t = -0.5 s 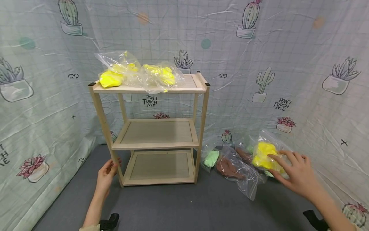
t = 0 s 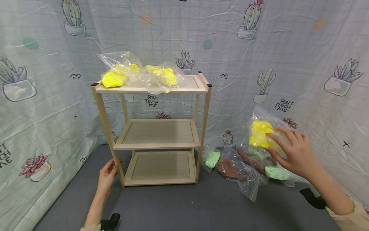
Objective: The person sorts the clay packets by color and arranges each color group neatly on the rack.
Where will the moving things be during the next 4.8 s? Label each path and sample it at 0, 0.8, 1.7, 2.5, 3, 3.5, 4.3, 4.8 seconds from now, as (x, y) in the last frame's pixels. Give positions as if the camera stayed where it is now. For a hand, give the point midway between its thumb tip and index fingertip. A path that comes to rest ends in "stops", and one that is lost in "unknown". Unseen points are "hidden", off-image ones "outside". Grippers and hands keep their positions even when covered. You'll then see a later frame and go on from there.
yellow clay in clear bag: (262, 135) (250, 102) (211, 72) (193, 77) (185, 78) (185, 79) (188, 78) (188, 78)
right hand: (268, 143) (258, 107) (216, 72) (193, 74) (185, 84) (183, 87) (193, 94) (206, 120)

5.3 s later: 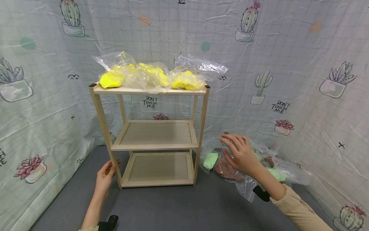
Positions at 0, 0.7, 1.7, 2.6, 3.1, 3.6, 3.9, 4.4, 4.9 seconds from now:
right hand: (220, 145) (230, 162) (229, 177) (227, 178) (228, 179) (235, 178) stops

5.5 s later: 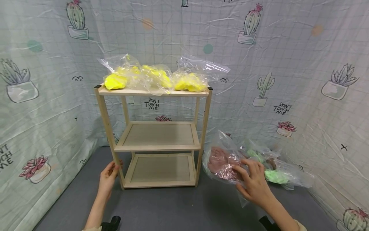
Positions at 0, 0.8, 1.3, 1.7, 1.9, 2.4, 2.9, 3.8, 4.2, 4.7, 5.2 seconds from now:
lumpy brown clay in clear bag: (223, 163) (188, 155) (169, 143) (168, 140) (167, 140) (164, 141) (163, 141) (161, 139) (154, 136) (145, 134) (139, 133)
right hand: (233, 174) (196, 164) (172, 150) (168, 148) (166, 149) (167, 153) (167, 155) (161, 151) (150, 150) (139, 147) (132, 146)

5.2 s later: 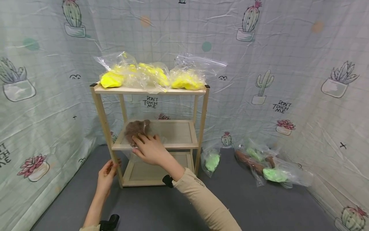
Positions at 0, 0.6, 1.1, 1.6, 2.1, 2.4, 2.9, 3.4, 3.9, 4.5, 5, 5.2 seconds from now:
right hand: (130, 144) (135, 149) (158, 156) (183, 166) (215, 171) (235, 169) (252, 169) (253, 168) (252, 169) (252, 169) (249, 168) (248, 168)

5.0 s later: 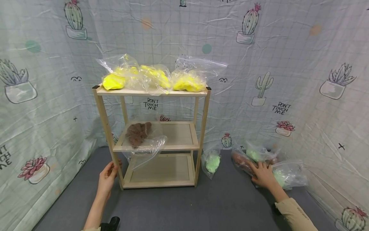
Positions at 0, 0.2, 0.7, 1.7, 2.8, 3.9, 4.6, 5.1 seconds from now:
long brown clay in clear bag: (245, 164) (245, 163) (243, 165) (242, 167) (238, 167) (231, 159) (206, 149) (184, 141)
right hand: (249, 169) (249, 169) (247, 172) (243, 173) (245, 174) (243, 172) (215, 164) (190, 158)

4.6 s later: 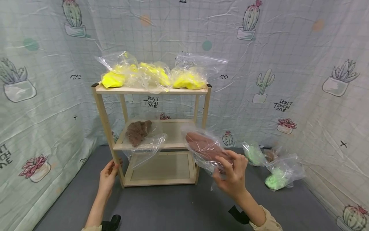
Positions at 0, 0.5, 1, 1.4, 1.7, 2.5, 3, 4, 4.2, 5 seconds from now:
long brown clay in clear bag: (206, 147) (184, 140) (173, 129) (170, 124) (167, 121) (166, 126) (167, 127) (168, 130) stops
right hand: (216, 163) (191, 156) (174, 141) (168, 132) (164, 127) (160, 137) (162, 143) (168, 150) (173, 157) (213, 181)

